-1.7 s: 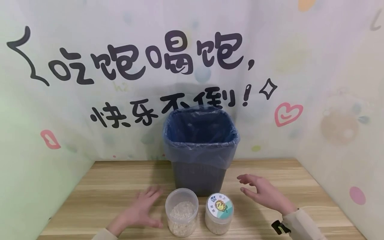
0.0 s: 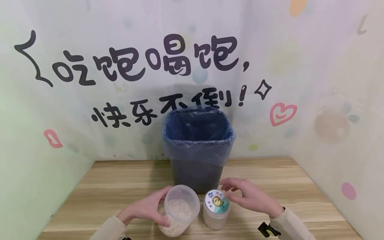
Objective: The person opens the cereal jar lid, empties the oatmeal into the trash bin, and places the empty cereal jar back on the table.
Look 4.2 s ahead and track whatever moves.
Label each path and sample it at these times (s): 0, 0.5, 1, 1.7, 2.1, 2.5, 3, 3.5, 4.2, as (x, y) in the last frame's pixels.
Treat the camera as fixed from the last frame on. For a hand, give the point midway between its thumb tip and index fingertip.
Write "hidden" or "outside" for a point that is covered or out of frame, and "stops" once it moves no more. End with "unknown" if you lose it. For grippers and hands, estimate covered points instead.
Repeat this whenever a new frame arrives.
clear plastic cereal jar: (178, 213) (180, 214) (183, 218) (180, 221) (179, 225) (176, 228) (174, 223) (174, 217) (173, 219)
translucent round jar lid: (182, 202) (188, 206) (194, 212) (192, 216) (190, 221) (187, 224) (185, 217) (186, 212) (184, 215)
left hand: (175, 207) (180, 210) (186, 212) (182, 216) (182, 220) (179, 222) (175, 217) (176, 214) (173, 214)
right hand: (221, 190) (199, 202) (187, 211) (183, 216) (182, 220) (179, 227) (181, 221) (180, 205) (176, 216)

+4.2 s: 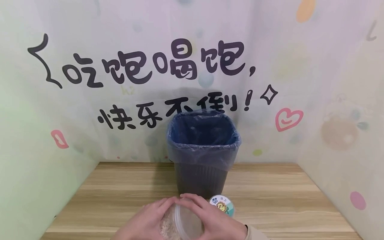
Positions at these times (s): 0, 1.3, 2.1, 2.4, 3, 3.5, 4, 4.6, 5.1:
clear plastic cereal jar: (176, 223) (152, 206) (143, 199) (142, 201) (144, 204) (142, 208) (142, 204) (143, 178) (142, 136)
translucent round jar lid: (189, 221) (245, 186) (244, 197) stops
left hand: (177, 219) (153, 203) (141, 194) (140, 197) (143, 199) (140, 203) (142, 199) (141, 175) (141, 135)
right hand: (180, 221) (237, 185) (238, 198) (239, 181) (241, 128) (230, 130) (233, 132) stops

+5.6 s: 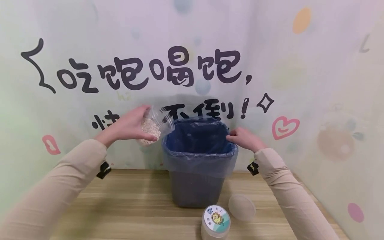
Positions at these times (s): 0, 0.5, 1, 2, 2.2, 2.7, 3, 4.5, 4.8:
clear plastic cereal jar: (154, 125) (161, 123) (162, 122) (168, 124) (168, 124) (163, 121) stops
left hand: (153, 122) (164, 121) (167, 121) (173, 123) (172, 123) (167, 119) stops

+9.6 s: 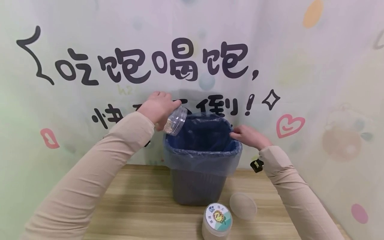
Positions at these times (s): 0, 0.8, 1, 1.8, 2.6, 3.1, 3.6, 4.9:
left hand: (168, 114) (169, 114) (170, 114) (173, 114) (176, 114) (177, 115) (177, 115) (186, 113)

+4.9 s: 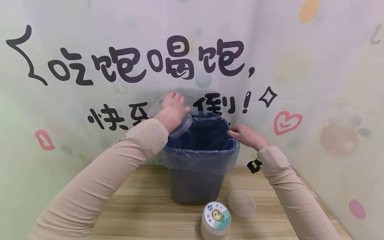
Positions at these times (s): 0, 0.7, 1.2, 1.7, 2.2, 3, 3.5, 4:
clear plastic cereal jar: (172, 116) (176, 114) (182, 109) (191, 109) (164, 106) (148, 165) (154, 188) (155, 189)
left hand: (183, 112) (189, 113) (194, 108) (192, 105) (164, 107) (146, 163) (152, 185) (149, 185)

